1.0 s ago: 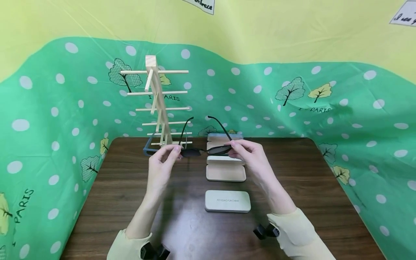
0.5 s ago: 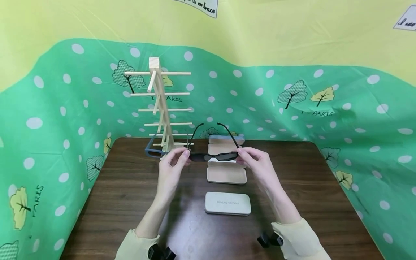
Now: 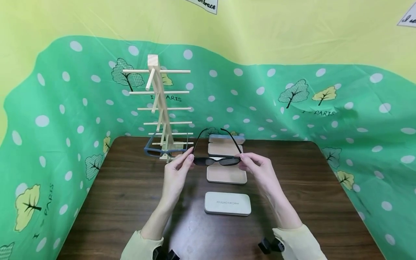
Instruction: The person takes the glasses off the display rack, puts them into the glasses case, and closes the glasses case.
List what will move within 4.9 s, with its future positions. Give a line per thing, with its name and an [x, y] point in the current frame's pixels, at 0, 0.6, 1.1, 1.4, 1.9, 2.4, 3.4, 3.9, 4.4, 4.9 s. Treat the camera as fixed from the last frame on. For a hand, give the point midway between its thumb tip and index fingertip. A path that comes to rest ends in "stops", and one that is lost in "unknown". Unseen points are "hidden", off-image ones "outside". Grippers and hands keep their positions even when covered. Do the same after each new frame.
black sunglasses: [217, 160] [218, 163] [219, 165] [219, 165] [219, 166] [220, 168] stops
left hand: [199, 152] [202, 156] [204, 157] [204, 157] [204, 159] [206, 162] stops
right hand: [245, 157] [246, 159] [245, 160] [245, 160] [245, 161] [246, 162] [247, 161] [247, 161] [247, 163] [245, 166]

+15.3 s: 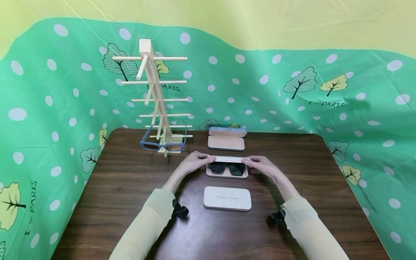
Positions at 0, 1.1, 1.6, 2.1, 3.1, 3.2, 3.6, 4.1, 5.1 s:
left hand: [218, 157] [217, 159] [217, 160] [217, 161] [217, 165] [218, 165] [218, 166] stops
right hand: [250, 160] [250, 161] [251, 162] [251, 163] [249, 167] [249, 167] [249, 169] stops

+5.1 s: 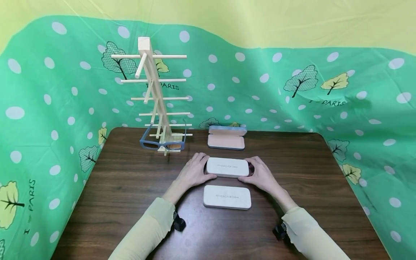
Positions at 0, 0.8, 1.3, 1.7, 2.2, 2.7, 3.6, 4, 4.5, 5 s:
left hand: [219, 168] [215, 162] [209, 159] [196, 159] [172, 155] [158, 148] [136, 134] [141, 135] [148, 139] [146, 141]
right hand: [248, 170] [249, 162] [251, 150] [242, 145] [229, 145] [212, 141] [196, 138] [192, 138] [189, 141] [189, 142]

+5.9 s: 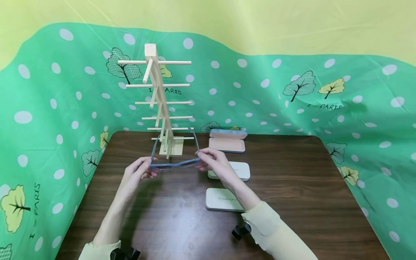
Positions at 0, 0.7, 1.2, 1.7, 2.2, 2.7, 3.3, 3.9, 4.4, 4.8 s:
blue-framed glasses: [176, 165] [195, 166] [207, 164] [211, 164] [214, 165] [216, 166] [217, 166] [216, 164] [217, 164] [219, 164]
left hand: [159, 161] [177, 155] [192, 156] [198, 156] [203, 160] [205, 161] [205, 162] [204, 160] [205, 159] [208, 160]
right hand: [203, 154] [223, 156] [234, 155] [240, 157] [242, 157] stops

